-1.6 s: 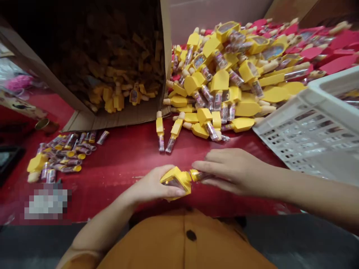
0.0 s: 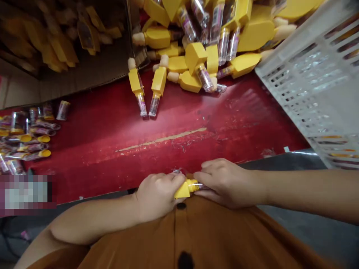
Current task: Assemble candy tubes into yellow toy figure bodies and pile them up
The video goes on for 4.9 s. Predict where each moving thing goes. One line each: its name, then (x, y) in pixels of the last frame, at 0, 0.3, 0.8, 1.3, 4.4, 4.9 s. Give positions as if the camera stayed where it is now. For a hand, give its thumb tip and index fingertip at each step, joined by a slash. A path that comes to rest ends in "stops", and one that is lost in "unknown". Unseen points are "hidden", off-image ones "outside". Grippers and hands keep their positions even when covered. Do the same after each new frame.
yellow toy figure body: (182, 190) (181, 195) (173, 165) outside hidden hidden
clear candy tube with yellow cap: (200, 186) (199, 192) (189, 164) hidden hidden hidden
left hand: (185, 195)/(180, 184) (179, 199)/(176, 191) (179, 177)/(173, 161) (83, 65)/(74, 53) (99, 54)/(80, 38) unknown
right hand: (197, 189)/(202, 185) (190, 196)/(195, 194) (186, 171)/(184, 164) outside unknown

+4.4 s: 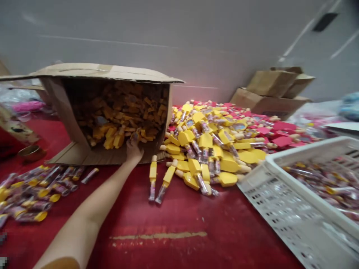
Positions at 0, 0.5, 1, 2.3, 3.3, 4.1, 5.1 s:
yellow toy figure body: hidden hidden (165, 184) (149, 185) (156, 184) (149, 174) (150, 176)
clear candy tube with yellow cap: hidden hidden hidden (168, 200) (170, 200) (168, 187) (166, 195)

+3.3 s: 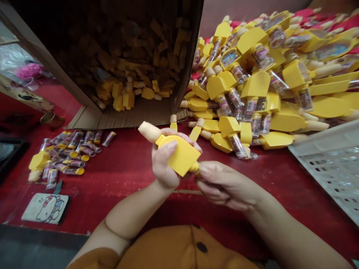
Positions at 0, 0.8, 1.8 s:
yellow toy figure body: (181, 155) (168, 140) (169, 143)
clear candy tube with yellow cap: (200, 172) (194, 155) (193, 164)
left hand: (174, 142)/(173, 136) (162, 129)/(163, 126) (164, 131)/(166, 126)
right hand: (196, 168)/(199, 178) (187, 162)/(188, 152) (190, 151)/(186, 166)

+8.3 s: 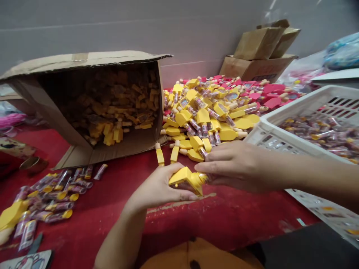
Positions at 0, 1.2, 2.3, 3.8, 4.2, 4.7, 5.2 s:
yellow toy figure body: (184, 181) (191, 180) (191, 176) (192, 176) (194, 177) (191, 174) (184, 157)
clear candy tube with yellow cap: (206, 178) (214, 177) (210, 173) (205, 170) (206, 170) (198, 168) (199, 154)
left hand: (199, 197)/(191, 181) (200, 183)/(195, 176) (194, 173)/(192, 170) (195, 172)/(194, 169) (199, 174)/(196, 171) (188, 169)/(185, 168) (178, 161)/(178, 148)
right hand: (209, 177)/(195, 169) (213, 185)/(205, 176) (208, 175)/(208, 178) (204, 175)/(204, 172) (195, 159)/(212, 169) (197, 170)/(195, 164) (196, 152)/(195, 154)

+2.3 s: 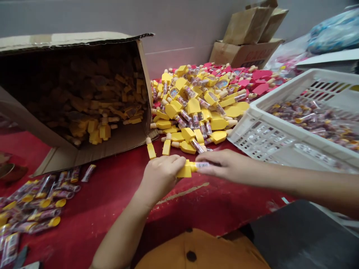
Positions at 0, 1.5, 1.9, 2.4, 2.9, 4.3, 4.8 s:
yellow toy figure body: (184, 170) (186, 169) (187, 170) (184, 167) (176, 151) (190, 71) (190, 71)
clear candy tube with yellow cap: (201, 166) (196, 163) (197, 163) (190, 162) (190, 147) (192, 85) (192, 85)
left hand: (185, 168)/(183, 165) (186, 166)/(185, 163) (191, 168)/(187, 165) (180, 164)/(177, 162) (169, 156)/(168, 143) (114, 130)/(108, 129) (117, 130)/(121, 128)
right hand: (199, 169)/(200, 171) (195, 169)/(196, 165) (186, 153)/(204, 161) (189, 165)/(186, 158) (186, 146)/(186, 147) unknown

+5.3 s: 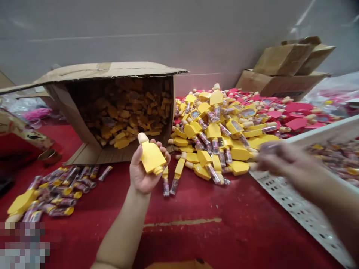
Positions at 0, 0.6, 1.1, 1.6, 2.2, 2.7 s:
yellow toy figure body: (152, 157) (153, 162) (154, 160) (160, 168) (158, 162) (161, 163)
clear candy tube with yellow cap: (268, 151) (180, 177) (175, 178) (182, 184) (174, 175) (178, 177)
left hand: (139, 144)/(153, 142) (145, 150)/(148, 150) (148, 149)/(148, 148) (156, 163)/(153, 155) (158, 158)/(154, 150) (156, 149)/(154, 154)
right hand: (235, 165)/(234, 160) (172, 184)/(173, 180) (173, 182)/(175, 171) (172, 186)/(177, 177) (168, 176)/(171, 178) (171, 179)/(171, 167)

